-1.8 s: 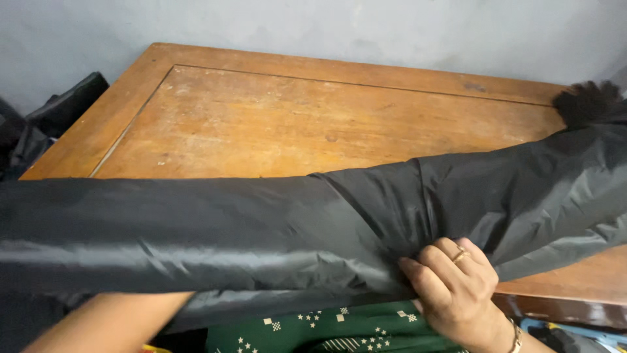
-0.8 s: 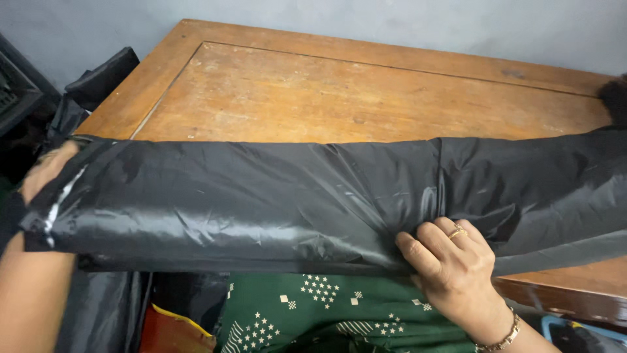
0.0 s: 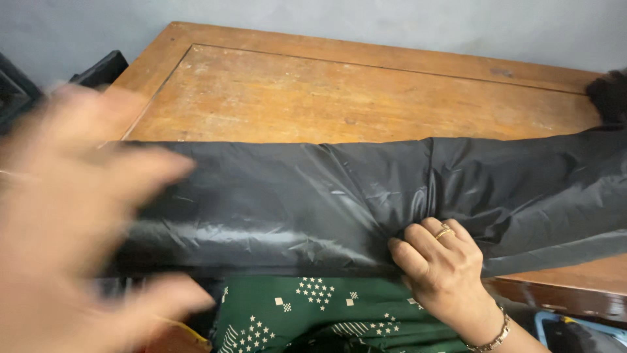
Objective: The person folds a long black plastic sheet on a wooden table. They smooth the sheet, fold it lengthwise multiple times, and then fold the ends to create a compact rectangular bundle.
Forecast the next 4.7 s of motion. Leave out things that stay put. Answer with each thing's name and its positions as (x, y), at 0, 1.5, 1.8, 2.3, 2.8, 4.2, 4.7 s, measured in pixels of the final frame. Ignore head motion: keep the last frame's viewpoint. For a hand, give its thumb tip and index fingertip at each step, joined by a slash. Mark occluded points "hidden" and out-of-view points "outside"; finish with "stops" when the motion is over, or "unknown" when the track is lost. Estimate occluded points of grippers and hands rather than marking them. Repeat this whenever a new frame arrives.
long black plastic sheet: (377, 206) (204, 181) (213, 181) (222, 183) (260, 188) (289, 195) (313, 190)
left hand: (220, 326)/(225, 191) (122, 218)/(127, 241) (115, 219)/(109, 246) (190, 295)/(181, 201) (323, 192)/(292, 141) (327, 212)/(301, 151) (336, 211)/(325, 149)
right hand: (413, 242)/(397, 252) (489, 124)/(459, 72) (505, 140)/(497, 153) (516, 166)/(501, 179) (531, 197)/(533, 188) (595, 128)/(591, 165) (549, 107)/(558, 161)

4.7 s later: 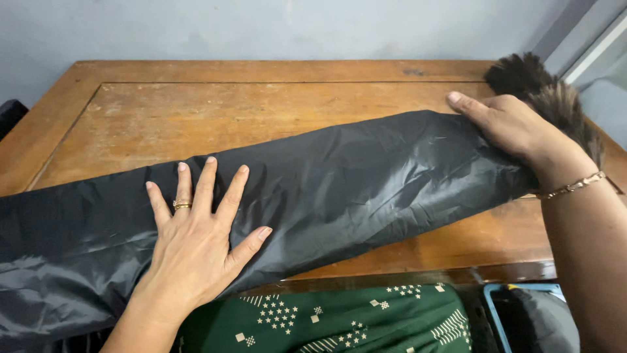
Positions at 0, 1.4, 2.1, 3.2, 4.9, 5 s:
long black plastic sheet: (240, 218) (265, 209) (259, 205) (259, 204) (299, 191) (295, 193)
left hand: (267, 236)/(245, 174) (237, 220)/(212, 172) (121, 242)/(139, 249) (73, 245)/(93, 275) outside (192, 195)/(152, 165)
right hand: (447, 103)/(465, 150) (438, 236)/(376, 164) (449, 165)/(440, 184) (433, 174)/(420, 167) (432, 197)/(412, 192) (430, 197)/(413, 193)

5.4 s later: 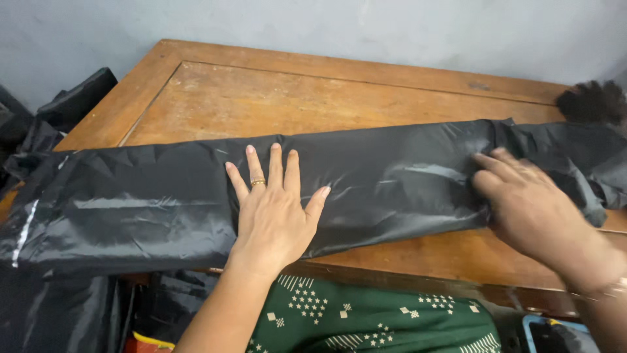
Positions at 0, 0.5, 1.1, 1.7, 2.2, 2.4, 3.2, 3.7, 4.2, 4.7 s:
long black plastic sheet: (343, 190) (328, 193) (327, 195) (322, 199) (331, 200) (326, 202) (292, 193) (282, 196) (296, 190) (291, 198)
left hand: (326, 195)/(292, 158) (317, 204)/(297, 160) (320, 200)/(293, 164) (320, 202)/(294, 165) (321, 207)/(298, 166) (320, 207)/(296, 167) (265, 199)/(253, 161) (264, 200)/(250, 161) (263, 199)/(250, 162) (266, 204)/(257, 162)
right hand: (493, 225)/(483, 196) (285, 219)/(305, 162) (420, 182)/(445, 151) (482, 157)/(505, 156) (344, 203)/(349, 157) (427, 167)/(439, 139) (532, 153)/(532, 170) outside outside (606, 156)/(597, 141)

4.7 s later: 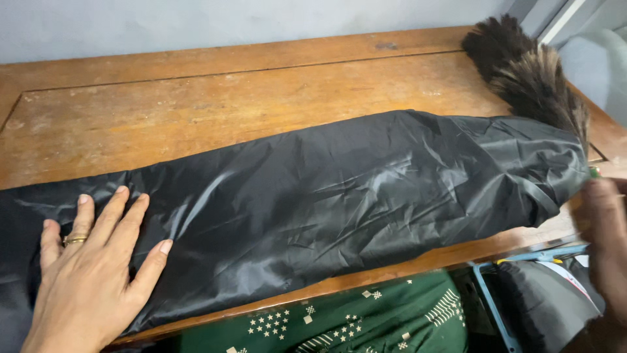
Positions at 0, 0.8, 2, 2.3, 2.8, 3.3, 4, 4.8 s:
long black plastic sheet: (201, 233) (204, 232) (217, 227) (220, 224) (224, 220) (225, 218) (236, 203) (256, 191)
left hand: (168, 254)/(143, 205) (163, 252)/(142, 205) (182, 303)/(159, 212) (131, 326)/(158, 243) (117, 272)/(131, 261) (69, 276)/(100, 261) (35, 291)/(68, 241) outside
right hand: (512, 100)/(501, 87) (511, 232)/(507, 184) (438, 174)/(444, 205) (419, 197)/(438, 212) (427, 244)/(387, 164) (425, 223)/(417, 193) (384, 203)/(350, 189) (387, 211)/(373, 211)

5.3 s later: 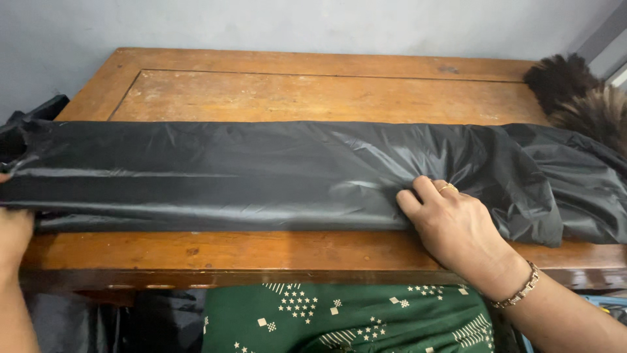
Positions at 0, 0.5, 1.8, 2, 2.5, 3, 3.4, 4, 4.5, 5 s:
long black plastic sheet: (323, 176) (326, 179) (321, 184) (314, 189) (311, 197) (312, 196) (311, 194) (327, 193) (325, 192) (322, 199)
left hand: (31, 183)/(25, 162) (81, 129)/(42, 104) (302, 128)/(282, 131) (313, 148)/(281, 132) (250, 262)/(264, 191) (175, 220)/(201, 188) (45, 249)/(53, 188) (345, 191)/(306, 147) (346, 195)/(306, 150) (351, 201)/(310, 156)
right hand: (435, 213)/(420, 216) (428, 217)/(420, 218) (361, 240)/(334, 186) (382, 235)/(333, 185) (365, 227)/(330, 200) (372, 228)/(335, 200) (364, 228)/(333, 199) (356, 261)/(360, 187) (508, 166)/(527, 156) (435, 142)/(450, 159)

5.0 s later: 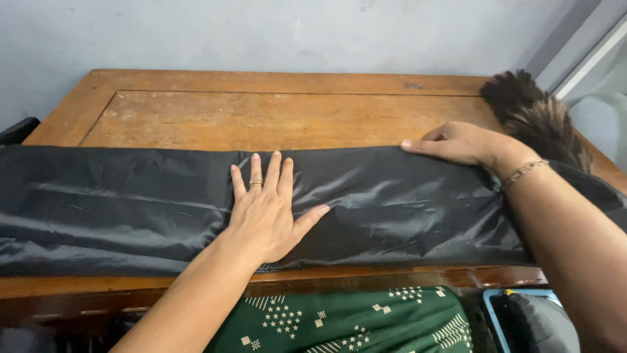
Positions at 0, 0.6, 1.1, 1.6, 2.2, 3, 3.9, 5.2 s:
long black plastic sheet: (299, 209) (305, 214) (306, 214) (305, 227) (311, 226) (309, 222) (281, 218) (313, 218)
left hand: (326, 209)/(286, 168) (333, 219)/(292, 166) (326, 215)/(283, 165) (134, 242)/(88, 226) (230, 186)/(205, 144) (99, 192)/(22, 162) (369, 286)/(370, 235) (380, 245)/(392, 237)
right hand: (400, 151)/(416, 166) (462, 131)/(497, 157) (335, 241)/(344, 181) (340, 255)/(342, 189) (343, 262)/(342, 192) (341, 261)/(344, 192) (504, 312)/(479, 330) (452, 268)/(455, 268)

